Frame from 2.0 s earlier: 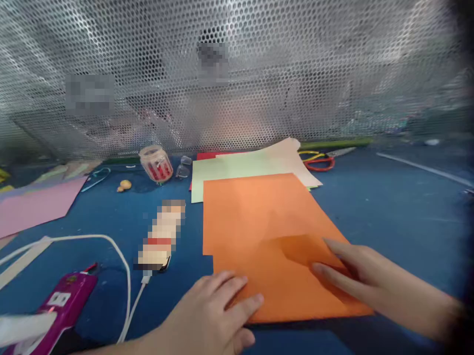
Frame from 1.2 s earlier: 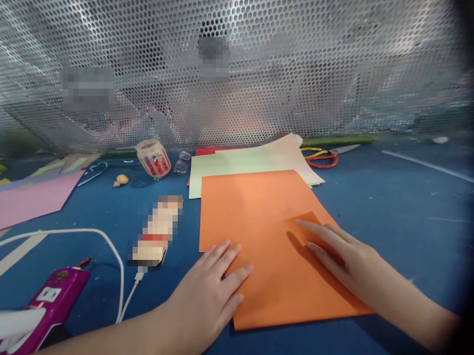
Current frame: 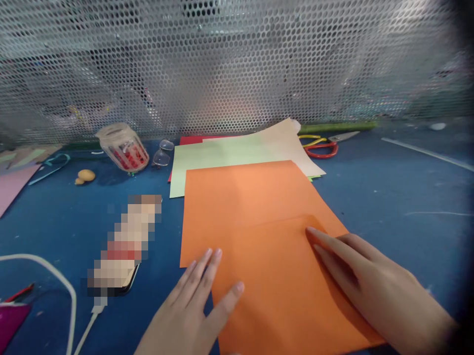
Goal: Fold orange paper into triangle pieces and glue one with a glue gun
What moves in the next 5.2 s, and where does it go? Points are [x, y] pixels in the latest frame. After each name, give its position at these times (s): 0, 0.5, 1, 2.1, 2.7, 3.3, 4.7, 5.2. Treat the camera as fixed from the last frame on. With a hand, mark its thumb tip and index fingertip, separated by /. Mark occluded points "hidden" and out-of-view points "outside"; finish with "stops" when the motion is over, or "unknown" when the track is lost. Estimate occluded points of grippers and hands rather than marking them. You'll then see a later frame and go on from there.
left hand: [237, 347]/[243, 284] [211, 302]/[247, 284] [228, 320]/[248, 284] [222, 310]/[259, 299] [240, 336]/[285, 342] outside/[276, 347] outside/[275, 341] outside/[274, 342]
right hand: [317, 253]/[302, 233] [323, 248]/[303, 226] [325, 245]/[305, 227] [322, 245]/[309, 226] [322, 245]/[308, 223] unknown

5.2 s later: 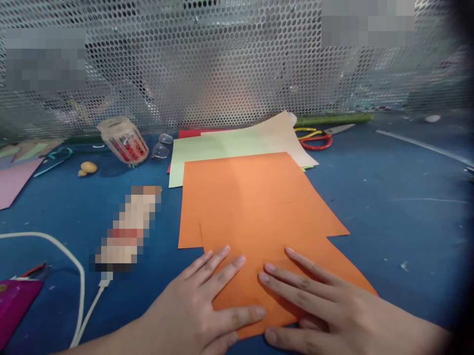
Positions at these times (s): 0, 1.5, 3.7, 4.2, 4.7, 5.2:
orange paper sheet with fold creases: [276, 268] [274, 270] [284, 212] [283, 210] [318, 280] [308, 272]
left hand: [237, 329]/[262, 312] [244, 338]/[260, 335] [275, 267]/[290, 257] [270, 205]/[267, 180] [274, 253]/[274, 222] [264, 255]/[246, 220]
right hand: [295, 328]/[259, 332] [324, 332]/[292, 304] [329, 240]/[316, 240] [330, 223]/[312, 226] [308, 206]/[322, 216] [267, 215]/[246, 217]

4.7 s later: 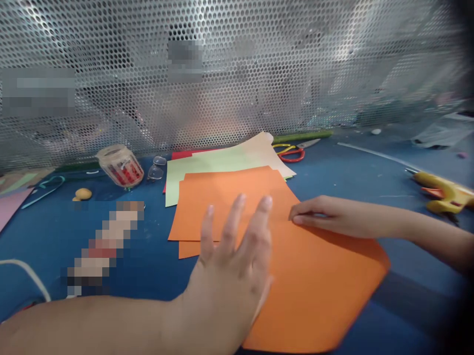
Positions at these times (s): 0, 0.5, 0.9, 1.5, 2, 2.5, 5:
orange paper sheet with fold creases: [307, 276] [302, 274] [302, 273] [304, 271] [304, 275] [300, 271] [320, 284]
left hand: [267, 256]/[264, 228] [261, 263]/[242, 231] [265, 266]/[240, 237] [263, 267]/[237, 237] [257, 272]/[268, 255] [261, 274]/[266, 257] [274, 190]/[254, 202]
right hand: [290, 211]/[305, 220] [260, 224]/[241, 228] [275, 223]/[258, 225] [341, 218]/[315, 215] [270, 223]/[249, 225] [243, 228]/[220, 229] unknown

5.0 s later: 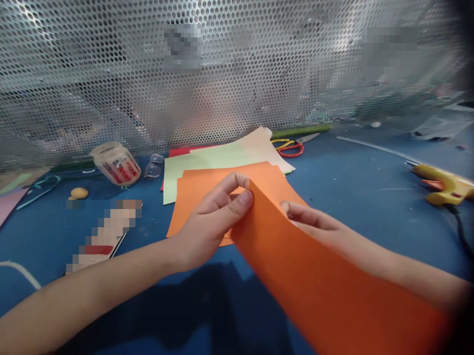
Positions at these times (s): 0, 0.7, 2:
orange paper sheet with fold creases: [318, 281] [272, 277] [270, 267]
left hand: [270, 185]/[250, 198] [239, 243]/[238, 225] [235, 230]/[241, 214]

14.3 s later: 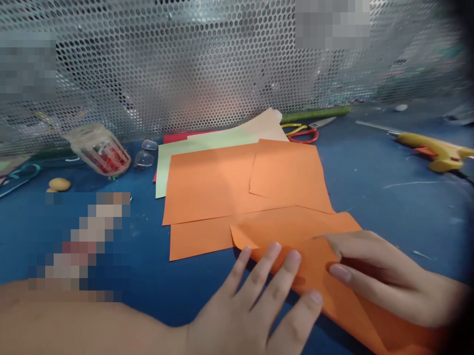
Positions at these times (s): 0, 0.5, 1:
orange paper sheet with fold creases: [315, 266] [314, 265] [296, 258]
left hand: [308, 344]/[311, 287] [286, 343]/[300, 305] [268, 311]/[291, 290]

